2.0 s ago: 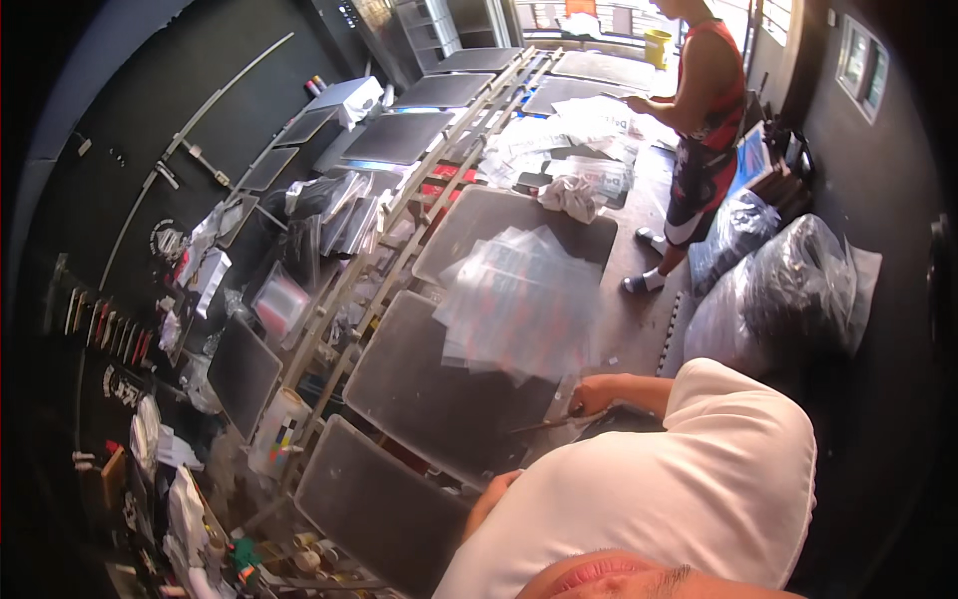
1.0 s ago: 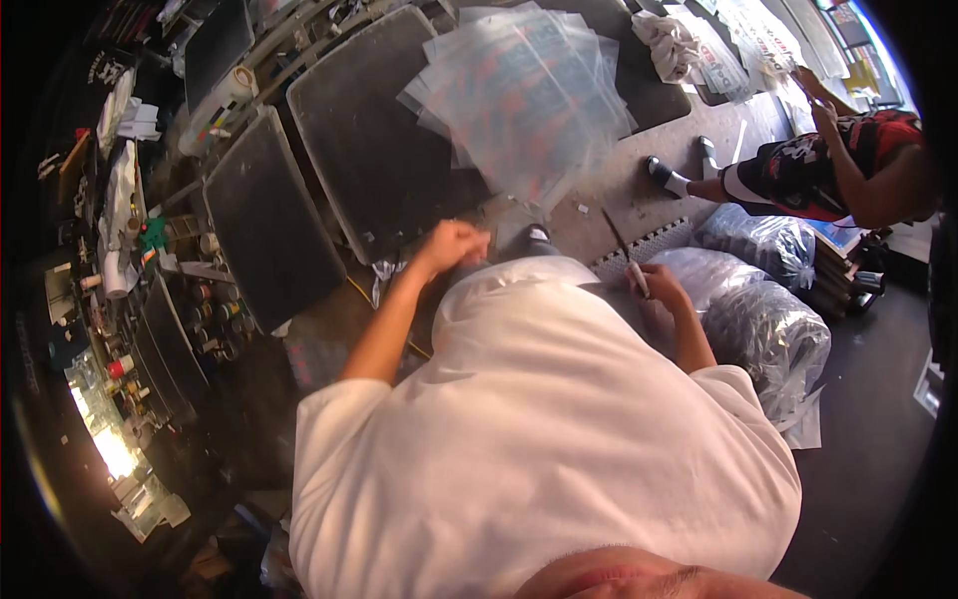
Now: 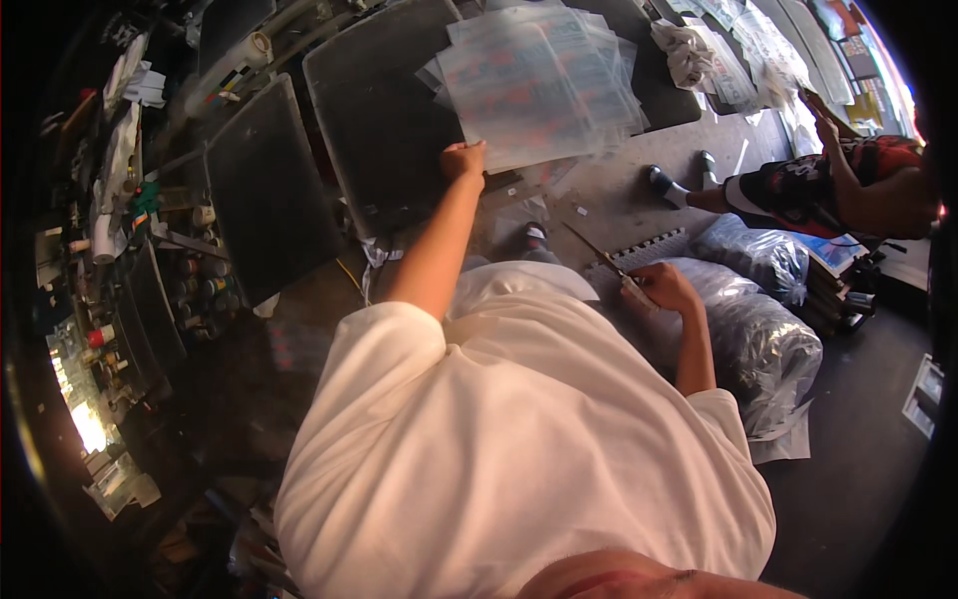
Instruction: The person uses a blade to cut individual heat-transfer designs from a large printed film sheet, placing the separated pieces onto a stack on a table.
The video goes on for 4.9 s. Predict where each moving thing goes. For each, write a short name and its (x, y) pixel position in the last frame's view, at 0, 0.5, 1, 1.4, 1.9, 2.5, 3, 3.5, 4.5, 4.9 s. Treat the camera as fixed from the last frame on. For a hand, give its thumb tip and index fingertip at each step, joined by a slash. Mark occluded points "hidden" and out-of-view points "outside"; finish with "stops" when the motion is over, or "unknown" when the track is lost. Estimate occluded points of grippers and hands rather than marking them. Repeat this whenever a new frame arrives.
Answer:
large scissors with white-wrapped handle: (614, 267) (546, 272) (529, 289) (503, 260) (456, 262) (439, 254) (436, 253) (436, 248) (399, 186) (422, 164)
printed transfer film sheet: (516, 97) (504, 121) (408, 167) (374, 184) (372, 184) (378, 186) (379, 186) (380, 185) (375, 195) (383, 182)
left hand: (483, 140)/(472, 147) (449, 162)/(444, 164) (345, 175)/(339, 175) (397, 250)/(411, 268) (344, 249)/(350, 250) (375, 227)/(379, 233) (391, 222)/(391, 222) (394, 224)/(395, 226) (389, 235)/(391, 236) (410, 216)/(419, 221)
right hand: (628, 290)/(629, 279) (562, 287)/(561, 275) (536, 309)/(534, 298) (515, 286)/(514, 277) (467, 287)/(461, 279) (445, 281)/(442, 271) (441, 279)/(439, 271) (442, 274)/(438, 263) (396, 199)/(402, 207) (417, 186)/(422, 182)

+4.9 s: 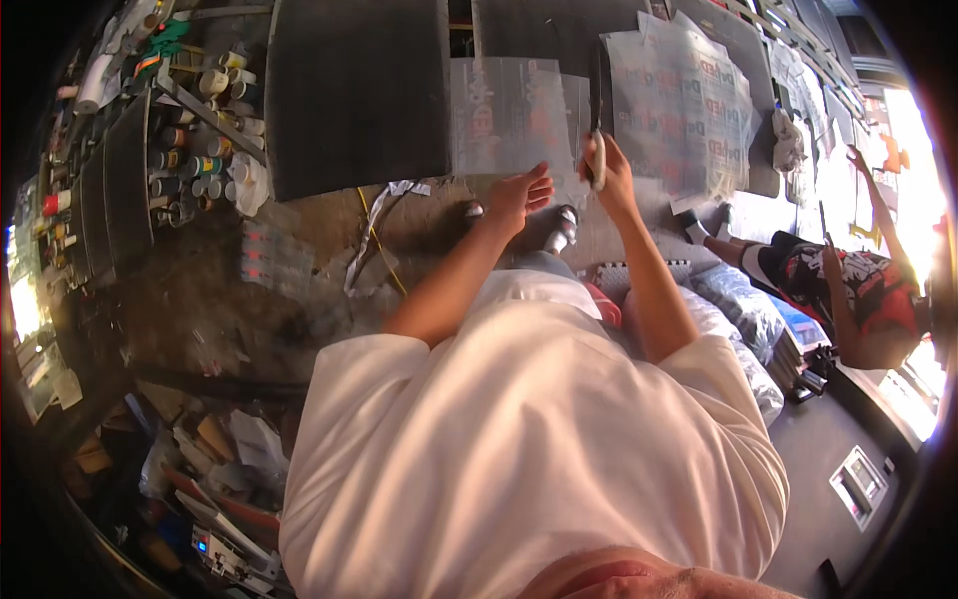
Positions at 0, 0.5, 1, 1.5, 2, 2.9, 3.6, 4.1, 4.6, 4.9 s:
large scissors with white-wrapped handle: (597, 127) (544, 238) (531, 234) (527, 230) (525, 221) (536, 128) (601, 235) (597, 247) (601, 244) (594, 238)
printed transfer film sheet: (507, 115) (516, 113) (517, 124) (515, 123) (516, 126) (496, 131) (510, 127) (385, 136) stops
printed transfer film strip: hidden hidden hidden hidden hidden (558, 126) (558, 126) (558, 126) (507, 119) (509, 115)
left hand: (543, 166)/(541, 174) (477, 163)/(474, 170) (468, 174)/(468, 177) (502, 175)/(499, 180) (507, 179)/(505, 182) (502, 189)/(504, 190) (483, 165)/(477, 169) (442, 174)/(430, 187) (471, 170)/(462, 169) (468, 165)/(452, 144)
right hand: (587, 146)/(582, 142) (547, 261)/(539, 266) (527, 269)/(525, 252) (519, 255)/(520, 244) (518, 245)/(519, 233) (529, 135)/(524, 146) (598, 256)/(595, 249) (592, 277)/(594, 264) (597, 272)/(599, 258) (591, 266)/(594, 253)

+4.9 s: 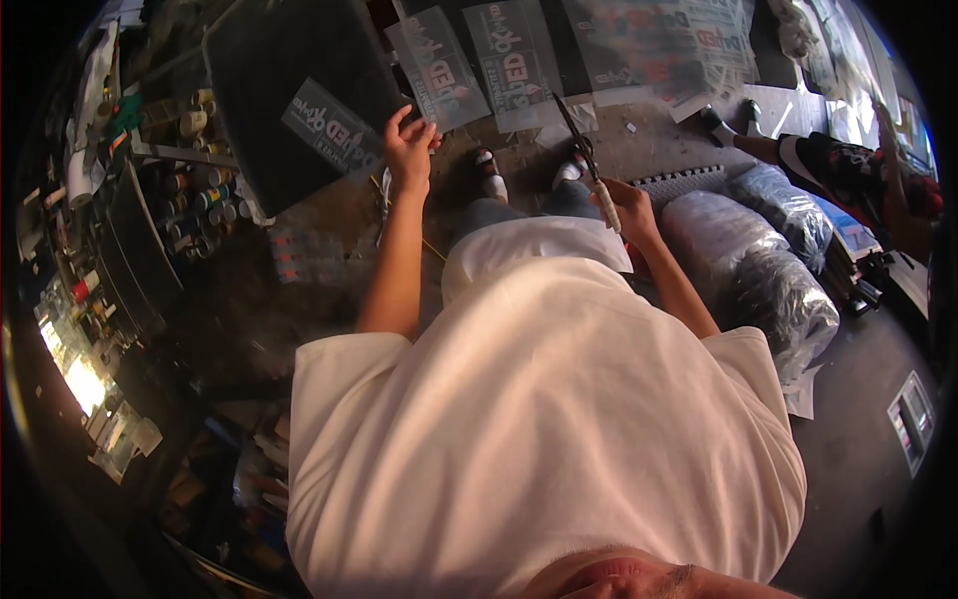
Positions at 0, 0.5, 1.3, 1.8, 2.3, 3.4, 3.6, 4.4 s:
large scissors with white-wrapped handle: (590, 166) (593, 171) (602, 172) (637, 158) (656, 144) (636, 125) (636, 123) (630, 95)
printed transfer film strip: (513, 64) (513, 64) (513, 64) (513, 64) (513, 64) (530, 51) (531, 48) outside
printed transfer film strip: (437, 69) (439, 77) (456, 74) (500, 74) (518, 64) (494, 53) (494, 51) outside
left hand: (432, 126)/(410, 110) (432, 125)/(427, 111) (444, 114)/(436, 106) (480, 113)/(469, 109) (553, 135)/(550, 88) (557, 57)/(530, 18) (556, 59)/(530, 17) outside/(405, 0)
right hand: (592, 198)/(595, 183) (594, 200)/(595, 187) (600, 203)/(604, 189) (643, 186)/(644, 170) (664, 171)/(665, 157) (639, 148)/(643, 136) (639, 146)/(643, 136) (641, 124)/(643, 114)

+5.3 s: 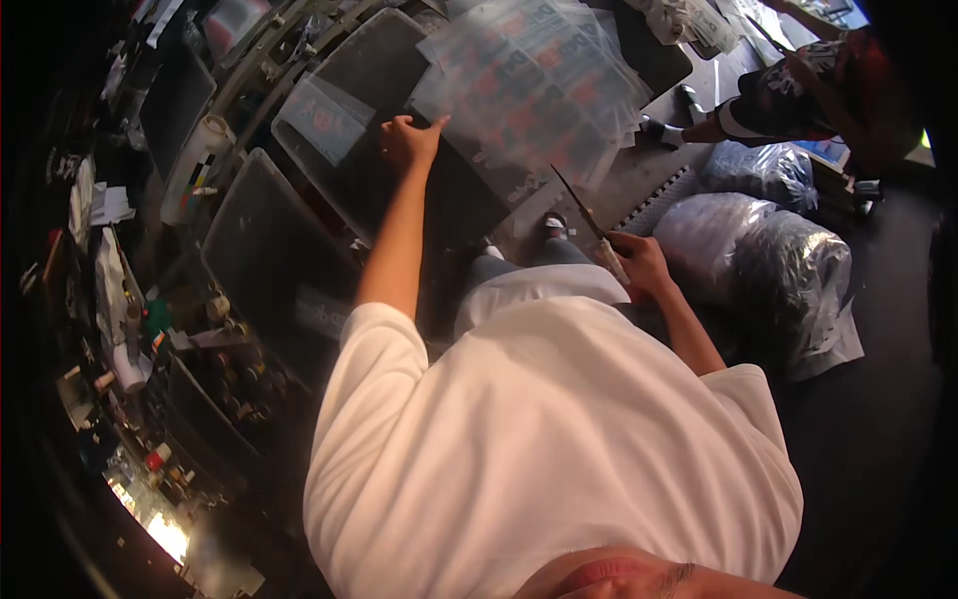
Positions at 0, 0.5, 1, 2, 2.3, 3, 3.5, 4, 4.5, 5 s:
large scissors with white-wrapped handle: (596, 229) (620, 216) (592, 224) (542, 277) (536, 283) (501, 287) (502, 285) (494, 281) (491, 277) (451, 235)
printed transfer film sheet: (516, 90) (477, 146) (406, 233) (404, 235) (407, 238) (413, 239) (410, 236) (412, 242) (414, 243) (411, 251)
left hand: (443, 118)/(408, 124) (414, 156)/(409, 163) (355, 188)/(341, 190) (406, 306)/(419, 307) (444, 265)/(448, 266) (453, 263)/(455, 260) (456, 263)/(456, 262) (459, 266)/(456, 268) (457, 268)/(453, 270) (458, 276)/(449, 272)
right hand: (603, 252)/(609, 236) (631, 237)/(629, 222) (605, 240)/(601, 220) (556, 296)/(550, 289) (550, 303)/(541, 291) (507, 309)/(508, 293) (516, 309)/(508, 295) (501, 303)/(498, 293) (497, 299)/(493, 287) (448, 244)/(455, 252)

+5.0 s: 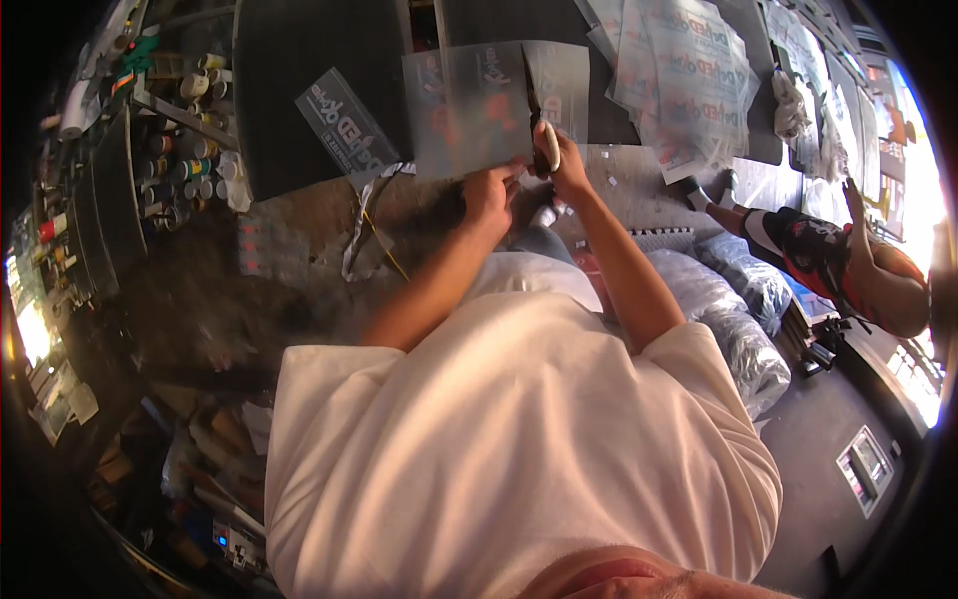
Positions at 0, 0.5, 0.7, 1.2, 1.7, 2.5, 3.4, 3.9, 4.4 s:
large scissors with white-wrapped handle: (542, 123) (577, 144) (543, 249) (517, 210) (515, 211) (506, 199) (501, 131) (531, 83) (595, 169)
printed transfer film sheet: (486, 109) (468, 105) (471, 102) (468, 99) (477, 97) (480, 99) (454, 117) (386, 125) (324, 142)
left hand: (516, 163)/(507, 154) (491, 163)/(485, 173) (448, 169)/(448, 174) (444, 159)/(442, 162) (483, 151)/(482, 156) (484, 158)/(483, 162) (485, 173)/(485, 177) (409, 164)/(409, 172) (429, 175)/(433, 187)
right hand: (536, 127)/(527, 141) (569, 171)/(567, 161) (550, 263)/(546, 258) (512, 242)/(512, 221) (509, 232)/(508, 220) (500, 225)/(506, 209) (495, 143)/(496, 152) (523, 101)/(516, 103) (595, 196)/(588, 189)

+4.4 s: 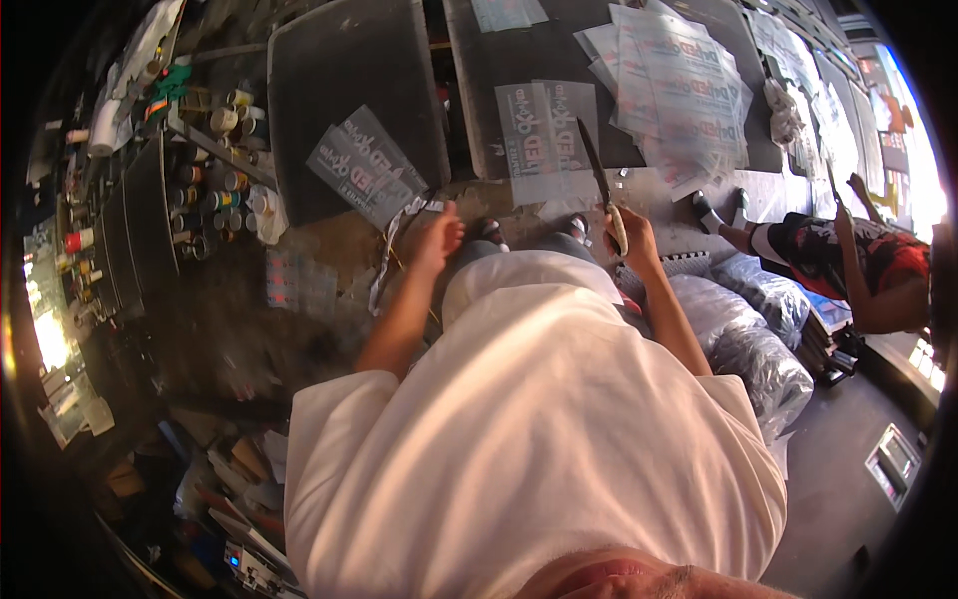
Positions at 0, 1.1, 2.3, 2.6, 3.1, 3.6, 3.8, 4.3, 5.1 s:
large scissors with white-wrapped handle: (603, 190) (701, 239) (716, 232) (695, 222) (627, 251) (590, 240) (583, 237) (557, 232) (556, 233)
printed transfer film sheet: hidden (673, 93) (675, 87) (611, 102) (497, 130) (501, 129) (507, 139) stops
printed transfer film strip: (570, 138) outside outside outside outside hidden hidden hidden hidden
printed transfer film strip: (528, 142) outside outside outside outside hidden hidden hidden hidden
left hand: (453, 206)/(457, 217) outside (628, 116)/(614, 116) (535, 111)/(529, 106) (408, 100)/(394, 100) (483, 184)/(490, 190) (478, 191)/(483, 197) (526, 187)/(525, 187) (528, 188)/(526, 187)
right hand: (605, 215)/(598, 209) (702, 261)/(702, 250) (710, 251)/(709, 240) (694, 243)/(692, 231) (636, 269)/(628, 268) (597, 263)/(588, 256) (587, 261)/(580, 252) (552, 255)/(556, 240) (554, 259)/(558, 245)

